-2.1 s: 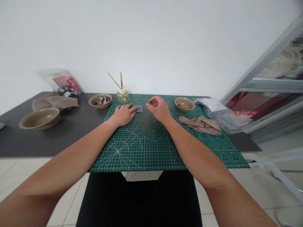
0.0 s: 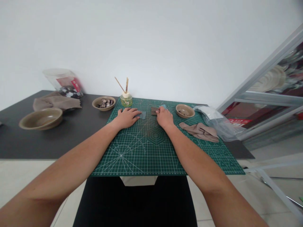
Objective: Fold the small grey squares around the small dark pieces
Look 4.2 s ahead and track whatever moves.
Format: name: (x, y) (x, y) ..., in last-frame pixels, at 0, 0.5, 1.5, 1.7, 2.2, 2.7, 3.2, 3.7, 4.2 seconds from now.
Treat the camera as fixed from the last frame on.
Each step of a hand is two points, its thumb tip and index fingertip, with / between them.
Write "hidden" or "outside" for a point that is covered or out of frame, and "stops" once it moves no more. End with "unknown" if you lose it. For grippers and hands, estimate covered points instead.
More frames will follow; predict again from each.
pair of wooden chopsticks: (127, 87) (127, 87) (127, 87) (127, 87) (127, 87) (128, 86) (125, 87) (127, 86) (132, 79)
left hand: (140, 116)/(141, 112) (137, 115)/(140, 112) (139, 112)/(140, 110) (139, 114)/(138, 113) (139, 115)/(136, 113) (139, 120)/(137, 115) (138, 120)/(137, 115) (137, 116)/(137, 113) (138, 114)/(136, 110)
right hand: (157, 111)/(158, 111) (160, 111)/(161, 110) (145, 113)/(145, 110) (139, 114)/(138, 112) (138, 99)/(137, 95) (120, 87)/(127, 82) (120, 84)/(123, 87) (124, 82)/(127, 89) (129, 70)/(132, 79)

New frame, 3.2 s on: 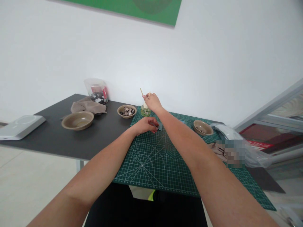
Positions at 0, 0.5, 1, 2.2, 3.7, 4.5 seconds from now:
pair of wooden chopsticks: (148, 98) (150, 98) (157, 94) (174, 122) (175, 123) (168, 97)
left hand: (158, 131)/(157, 126) (156, 126)/(156, 123) (158, 125)/(155, 121) (158, 130)/(156, 124) stops
right hand: (143, 95)/(144, 98) (148, 94)/(148, 100) (156, 85)/(156, 93) (179, 114)/(177, 120) (179, 115)/(178, 121) (172, 89)/(169, 95)

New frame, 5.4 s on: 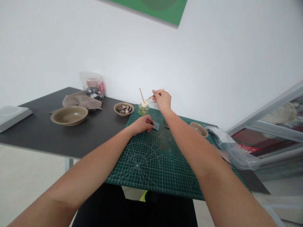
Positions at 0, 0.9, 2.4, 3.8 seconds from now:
right hand: (153, 90)/(153, 95) (153, 88)/(153, 95) (153, 123)/(154, 122) (194, 129)/(194, 131)

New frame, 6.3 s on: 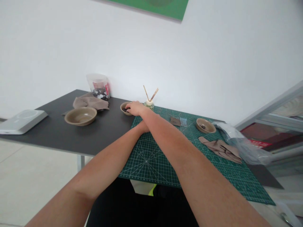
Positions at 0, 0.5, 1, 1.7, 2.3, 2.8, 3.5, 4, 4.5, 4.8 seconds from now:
small dark piece: hidden hidden hidden (129, 107) (129, 102) (160, 113) (165, 124) (161, 120) stops
right hand: (126, 110)/(125, 110) (126, 109)/(126, 109) (127, 108)/(128, 108) (130, 107)/(129, 109) (130, 104)/(128, 103) (162, 110)/(158, 109) (164, 124)/(163, 126) (181, 124)/(182, 122) (178, 124)/(181, 125) (180, 124)/(181, 121)

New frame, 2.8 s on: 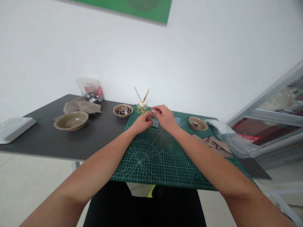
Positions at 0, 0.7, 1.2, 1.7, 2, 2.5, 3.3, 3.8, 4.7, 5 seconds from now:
small blue-grey square: (178, 121) (178, 121) (178, 121) (175, 120) (175, 119) (174, 119) (175, 120) (175, 121) (161, 127) (160, 126)
small dark piece: (152, 113) (157, 124) (154, 120) (153, 120) (152, 119) (152, 119) (145, 115) (144, 115) (156, 124) (157, 124)
left hand: (153, 123)/(153, 119) (159, 127)/(158, 127) (156, 123)/(153, 121) (155, 122)/(152, 121) (154, 122)/(151, 120) (154, 122)/(151, 120) (145, 115)/(143, 115) (145, 116)/(142, 116) (156, 128)/(154, 125) (158, 128)/(155, 126)
right hand: (154, 111)/(150, 109) (157, 124)/(156, 126) (174, 123)/(175, 121) (172, 123)/(175, 124) (174, 123)/(175, 120) (170, 123)/(169, 120) (173, 127)/(169, 121) (176, 123)/(176, 122) (159, 127)/(155, 123) (159, 127)/(154, 121)

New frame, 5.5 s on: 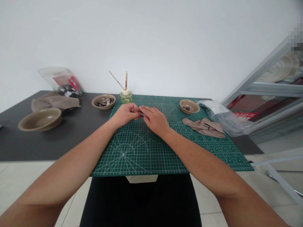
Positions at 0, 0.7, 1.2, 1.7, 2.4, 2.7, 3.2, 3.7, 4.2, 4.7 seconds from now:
left hand: (142, 116)/(137, 113) (142, 115)/(138, 114) (142, 117)/(138, 115) (141, 116)/(137, 114) (142, 115)/(137, 113) (142, 115)/(137, 113) (140, 112)/(134, 108) (140, 116)/(138, 113) stops

